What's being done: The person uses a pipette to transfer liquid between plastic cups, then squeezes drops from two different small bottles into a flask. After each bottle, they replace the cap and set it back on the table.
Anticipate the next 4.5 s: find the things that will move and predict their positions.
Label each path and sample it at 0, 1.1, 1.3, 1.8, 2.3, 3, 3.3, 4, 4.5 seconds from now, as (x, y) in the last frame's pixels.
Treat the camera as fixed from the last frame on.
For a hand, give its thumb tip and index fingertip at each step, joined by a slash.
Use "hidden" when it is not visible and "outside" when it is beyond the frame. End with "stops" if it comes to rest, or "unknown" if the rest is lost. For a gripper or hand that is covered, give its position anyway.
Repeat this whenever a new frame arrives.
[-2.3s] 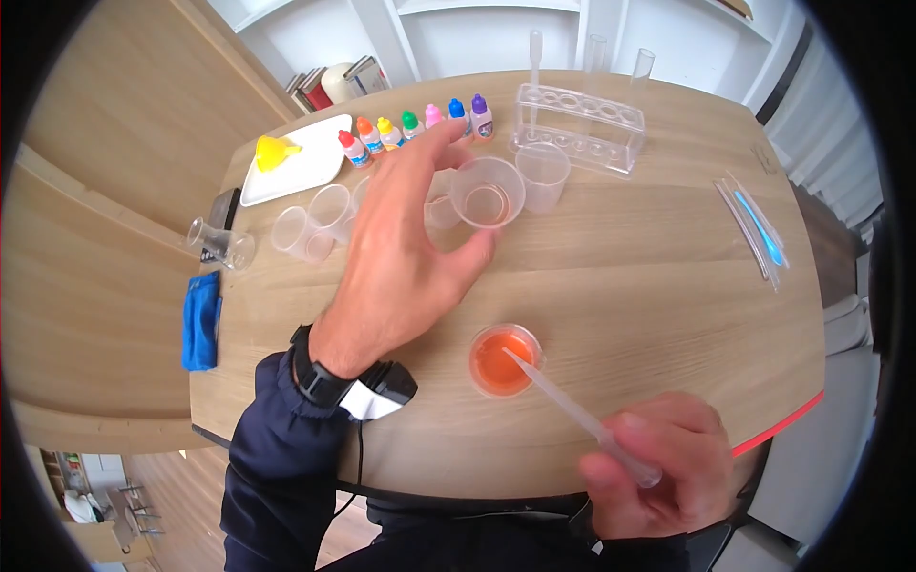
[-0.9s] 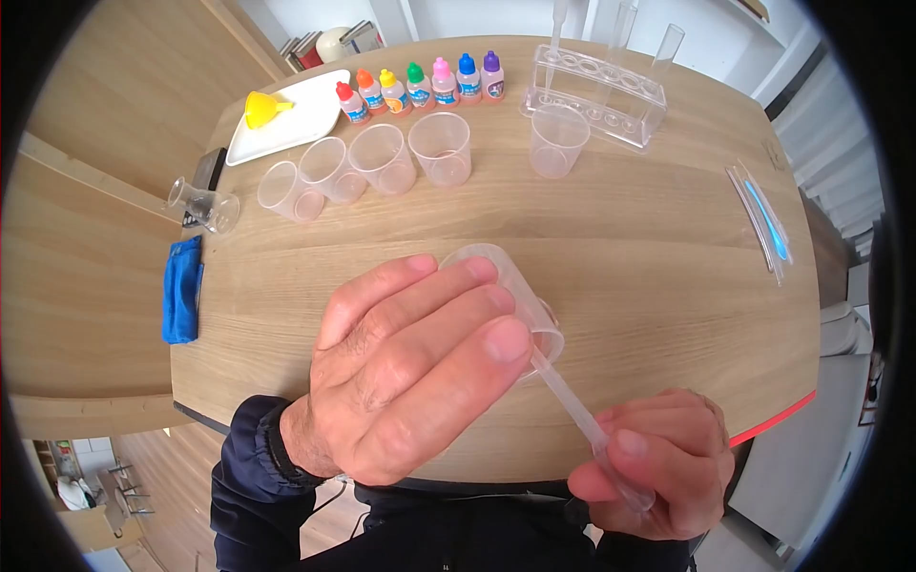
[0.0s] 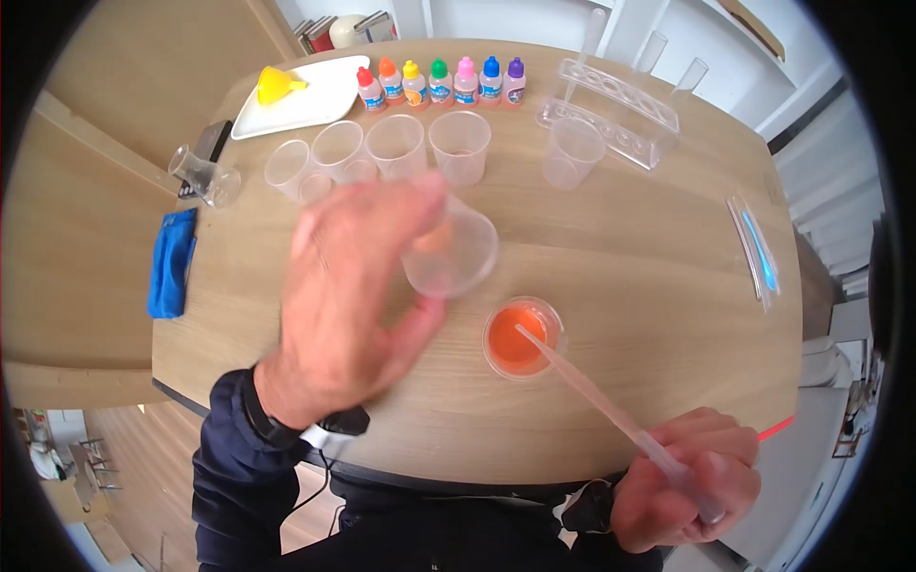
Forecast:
clear plastic pipette: (618, 418) (610, 415) (613, 420) (615, 411) (624, 407) (599, 414) (582, 406) stops
clear plastic cup: (572, 153) (572, 153) (572, 153) (572, 153) (585, 154) (509, 324) (517, 334) stops
clear plastic cup: (449, 249) (522, 154) stops
left hand: (418, 280)/(445, 181) (516, 188)/(524, 88) (523, 173)/(529, 91) (562, 176)/(581, 92) (571, 185)/(620, 84) (476, 339)/(546, 271) (483, 351)/(562, 294) stops
right hand: (642, 538)/(710, 452) (590, 440)/(648, 431) (588, 444)/(651, 434) (588, 439)/(653, 426) (596, 439)/(660, 417) (560, 472)/(645, 445) (554, 458)/(621, 445) (545, 459)/(621, 441) (542, 462)/(626, 439)

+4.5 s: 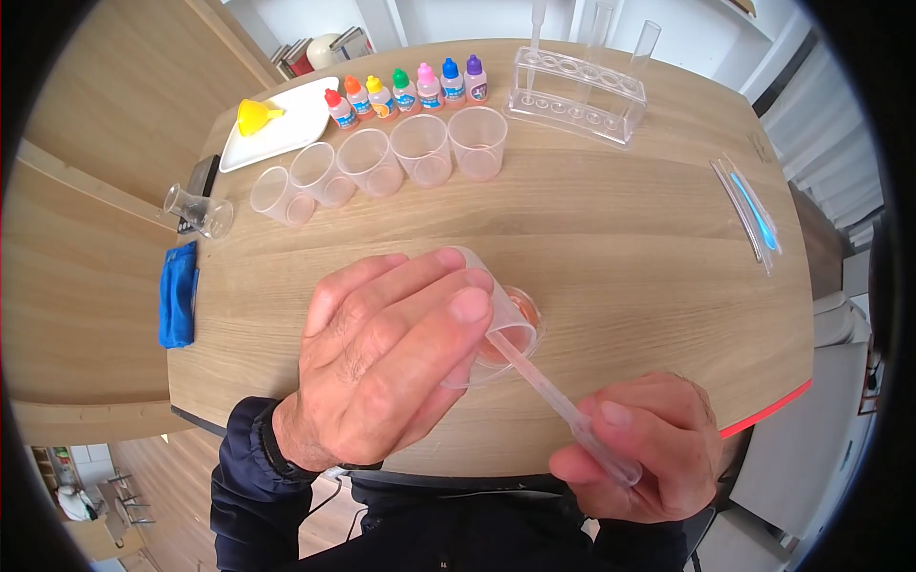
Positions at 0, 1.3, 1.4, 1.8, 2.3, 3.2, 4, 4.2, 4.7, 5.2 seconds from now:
clear plastic pipette: (544, 388) (582, 395) (558, 389) (536, 388) (530, 388) (573, 387) (587, 389) (589, 389) (590, 384) (599, 393)
clear plastic cup: (487, 323) (430, 286) (446, 301) (476, 322) (476, 324) (405, 254) (549, 142) (540, 140) stops
clear plastic cup: (478, 143) (478, 143) (478, 143) (478, 143) (478, 143) (478, 143) (484, 140) (485, 140) (489, 138) (401, 262)
left hand: (456, 343)/(481, 278) (404, 307)/(402, 221) (415, 315)/(424, 235) (455, 331)/(471, 292) (462, 333)/(474, 296) (398, 288)/(375, 187) (542, 170)/(549, 98) (539, 168)/(539, 97) (484, 162)/(498, 92) (412, 280)/(397, 193)
right hand: (519, 447)/(593, 419) (587, 508)/(663, 444) (542, 475)/(623, 436) (515, 440)/(574, 414) (513, 451)/(572, 415) (568, 418)/(622, 404) (574, 416)/(629, 393) (571, 418)/(629, 392) (571, 413)/(634, 388) (637, 473)/(687, 405)

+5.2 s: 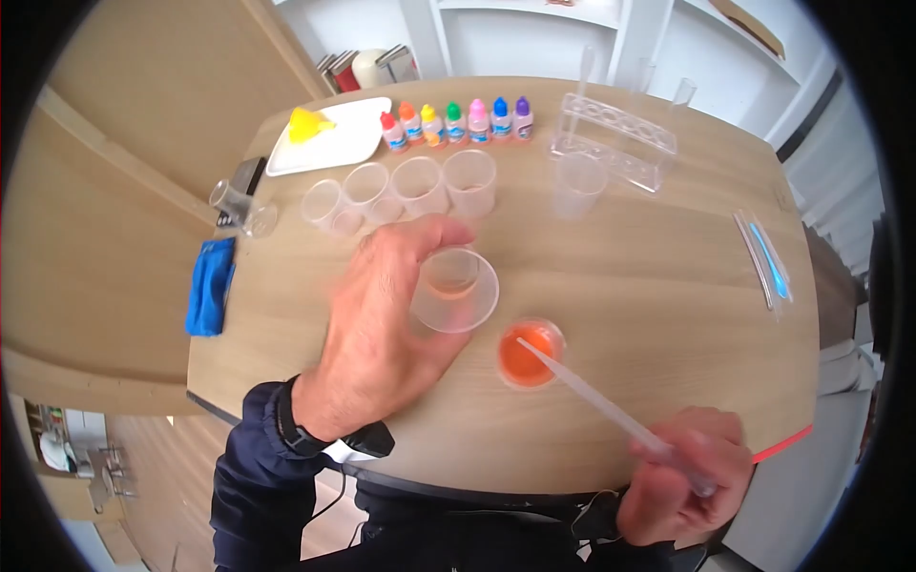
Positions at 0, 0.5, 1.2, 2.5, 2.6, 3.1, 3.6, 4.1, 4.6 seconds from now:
clear plastic pipette: (614, 413) (548, 409) (540, 408) (602, 403) (604, 404) (607, 405) (610, 406) (609, 404) (584, 422)
clear plastic cup: (454, 287) (486, 354) (491, 360) (433, 280) (437, 276) (525, 191) stops
clear plastic cup: (471, 182) (471, 182) (471, 182) (471, 182) (471, 182) (471, 182) (471, 182) (455, 189) (480, 334)
left hand: (457, 304)/(460, 228) (467, 349)/(491, 306) (469, 366)/(502, 311) (443, 307)/(439, 233) (446, 304)/(442, 226) (524, 225)/(532, 143) (515, 210)/(516, 132) (466, 206)/(460, 114) (470, 341)/(489, 230)
right hand: (641, 484)/(687, 428) (534, 457)/(584, 437) (530, 458)/(580, 432) (607, 432)/(648, 420) (607, 433)/(648, 419) (600, 430)/(652, 412) (594, 430)/(651, 415) (594, 429)/(652, 413) (588, 510)/(657, 454)

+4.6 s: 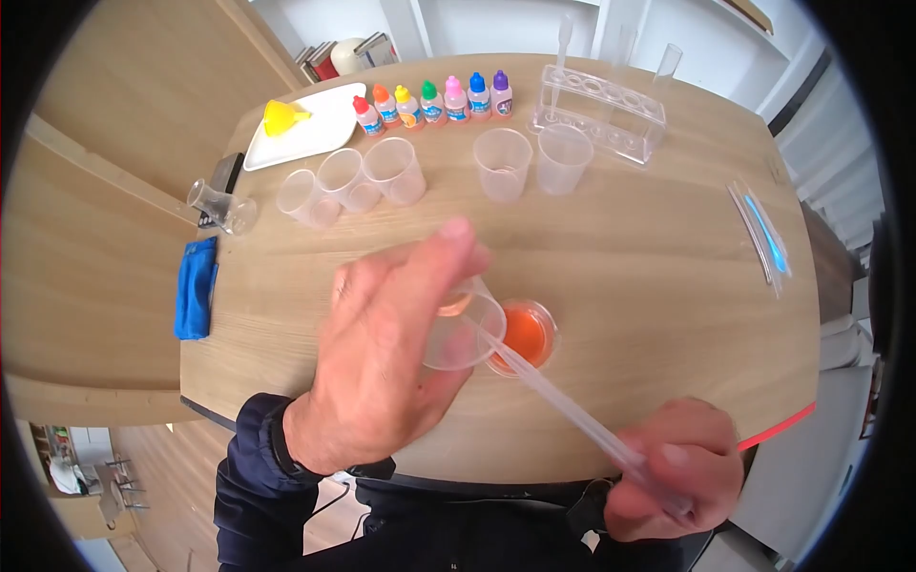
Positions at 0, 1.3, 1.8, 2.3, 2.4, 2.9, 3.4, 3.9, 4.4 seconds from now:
clear plastic pipette: (577, 415) (546, 411) (543, 411) (614, 408) (605, 399) (604, 396) (600, 394) (601, 395) (609, 394)
clear plastic cup: (461, 320) (485, 341) (486, 341) (404, 253) (404, 247) (422, 213) (442, 166) stops
clear plastic cup: (395, 170) (395, 170) (395, 170) (395, 170) (395, 170) (395, 170) (395, 170) (395, 170) (375, 176)
left hand: (452, 328)/(456, 205) (466, 352)/(499, 290) (469, 353)/(505, 291) (405, 280)/(364, 156) (410, 274)/(369, 152) (434, 247)/(399, 132) (450, 191)/(438, 100) (426, 193)/(417, 112) (377, 197)/(377, 127)
right hand: (585, 509)/(659, 449) (524, 478)/(593, 431) (531, 479)/(592, 432) (648, 491)/(687, 424) (616, 436)/(666, 406) (605, 431)/(659, 411) (596, 428)/(655, 403) (591, 431)/(654, 403) (600, 433)/(666, 404)

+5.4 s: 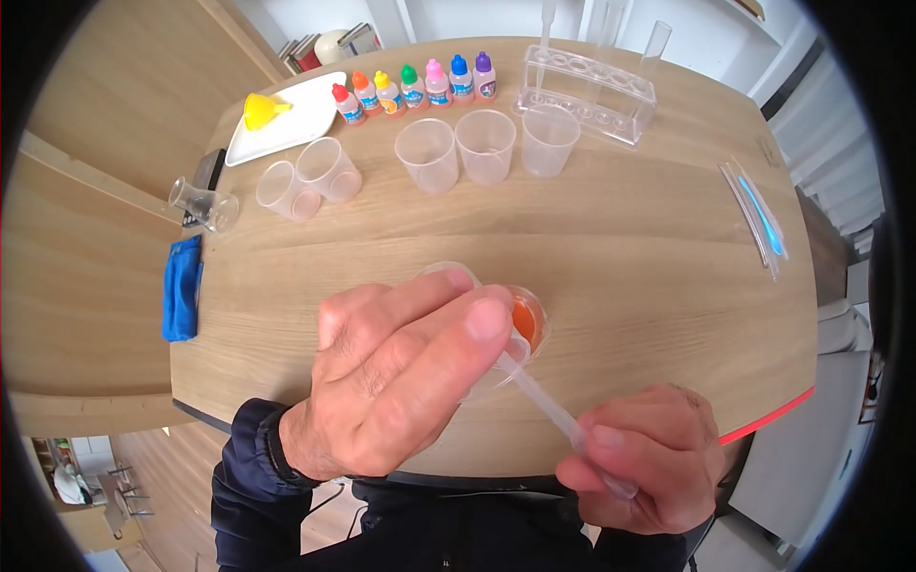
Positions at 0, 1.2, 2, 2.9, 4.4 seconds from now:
clear plastic pipette: (545, 403) (542, 405) (608, 394) (594, 386) (556, 420)
clear plastic cup: (478, 335) (472, 333) (350, 216) (356, 153) (374, 156)
clear plastic cup: (329, 169) (329, 169) (329, 169) hidden (447, 320)
left hand: (477, 339)/(497, 294) (481, 345)/(492, 292) (352, 248)/(315, 134) (369, 181)/(333, 99) (421, 327)/(447, 281)
right hand: (534, 463)/(591, 437) (526, 474)/(600, 425) (612, 451)/(674, 412) (592, 429)/(652, 401) (562, 532)/(646, 460)

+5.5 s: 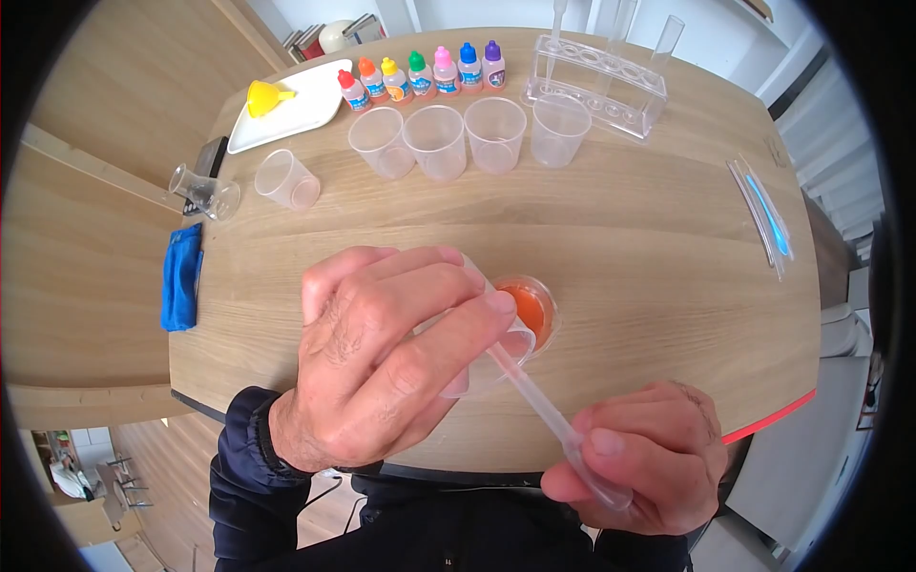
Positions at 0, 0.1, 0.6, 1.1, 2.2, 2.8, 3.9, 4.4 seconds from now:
clear plastic pipette: (538, 403) (539, 403) (563, 421) (596, 378) (609, 385) (606, 376) (522, 406) (519, 403)
clear plastic cup: (481, 332) (481, 331) (457, 309) (318, 183) (327, 159) stops
clear plastic cup: (288, 180) (288, 180) (288, 180) (288, 180) (288, 180) (240, 179) (456, 328) (454, 326)
left hand: (461, 339)/(492, 304) (460, 340)/(491, 306) (430, 317)/(461, 257) (336, 218)/(307, 143) (331, 185)/(290, 120) (275, 198)/(239, 148) (440, 335)/(459, 306) (439, 334)/(453, 302)
right hand: (518, 487)/(591, 445) (513, 489)/(590, 445) (569, 535)/(649, 459) (604, 436)/(662, 406) (649, 453)/(686, 391) (661, 472)/(698, 392) (512, 467)/(564, 458) (503, 477)/(569, 443)

